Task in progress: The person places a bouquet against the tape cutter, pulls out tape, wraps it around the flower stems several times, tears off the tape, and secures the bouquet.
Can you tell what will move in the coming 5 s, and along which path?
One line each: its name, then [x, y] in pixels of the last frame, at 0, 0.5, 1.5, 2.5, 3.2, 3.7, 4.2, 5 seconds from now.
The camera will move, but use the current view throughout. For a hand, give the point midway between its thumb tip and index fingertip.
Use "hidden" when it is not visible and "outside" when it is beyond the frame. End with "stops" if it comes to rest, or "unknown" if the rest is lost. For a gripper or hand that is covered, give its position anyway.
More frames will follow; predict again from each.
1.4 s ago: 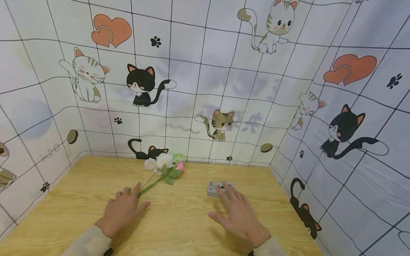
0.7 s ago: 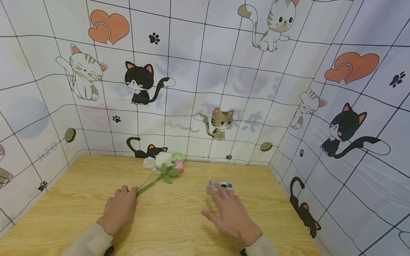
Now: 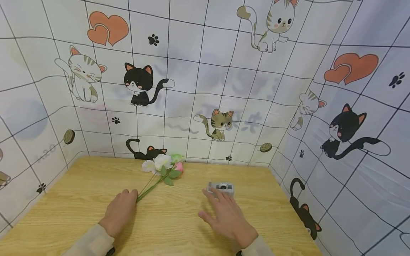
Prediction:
bouquet of white, pink and green flowers: [158, 177] [159, 178] [168, 178] [181, 179] [184, 182] stops
left hand: [136, 202] [137, 204] [153, 206] [173, 209] [177, 215] [179, 216] [180, 206] [190, 200]
right hand: [203, 201] [202, 202] [204, 201] [214, 200] [222, 197] [224, 190] stops

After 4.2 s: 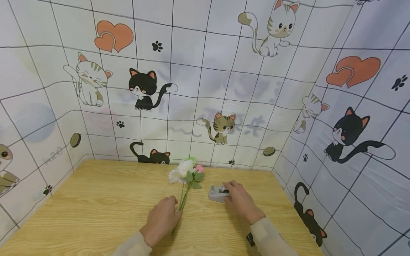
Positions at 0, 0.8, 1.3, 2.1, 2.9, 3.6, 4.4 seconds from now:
left hand: [182, 209] [192, 203] [208, 197] [219, 191] [216, 190] [214, 188] [192, 186]

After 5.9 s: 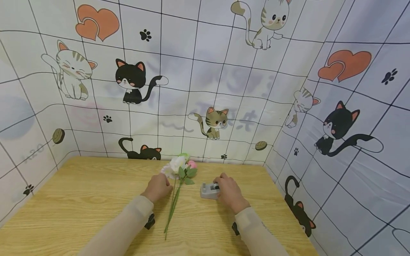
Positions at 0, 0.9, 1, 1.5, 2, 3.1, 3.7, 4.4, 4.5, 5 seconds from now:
bouquet of white, pink and green flowers: [178, 181] [177, 179] [176, 179] [174, 179] [175, 179] [177, 176] [178, 176] [181, 174] stops
left hand: [171, 189] [176, 191] [175, 191] [175, 191] [180, 188] [183, 187] [183, 186] [186, 183] [186, 182] [187, 179]
right hand: [218, 189] [219, 189] [219, 189] [219, 189] [219, 189] [184, 200] [177, 209] [181, 209] stops

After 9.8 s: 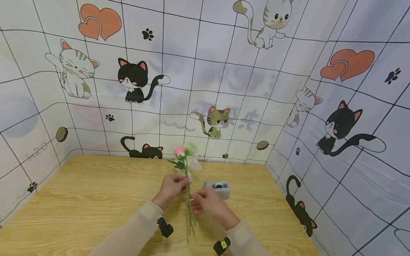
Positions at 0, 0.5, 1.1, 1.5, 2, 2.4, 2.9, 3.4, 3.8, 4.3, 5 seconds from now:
bouquet of white, pink and green flowers: [187, 175] [188, 175] [189, 176] [190, 176] [192, 175] [191, 176] [191, 176] [192, 178] stops
right hand: [192, 196] [188, 202] [187, 202] [189, 205] [191, 207] [189, 206] [194, 196] [193, 199] stops

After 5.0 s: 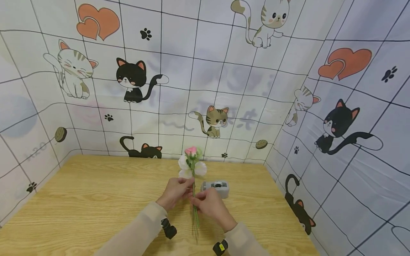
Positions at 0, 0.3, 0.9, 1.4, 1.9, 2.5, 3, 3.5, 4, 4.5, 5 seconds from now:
left hand: [196, 181] [198, 182] [196, 183] [197, 183] [198, 185] [198, 184] [199, 185] [199, 184] [202, 188] stops
right hand: [193, 201] [194, 203] [195, 202] [195, 203] [193, 205] [195, 207] [196, 208] [197, 208] [198, 209] [197, 207] [200, 206]

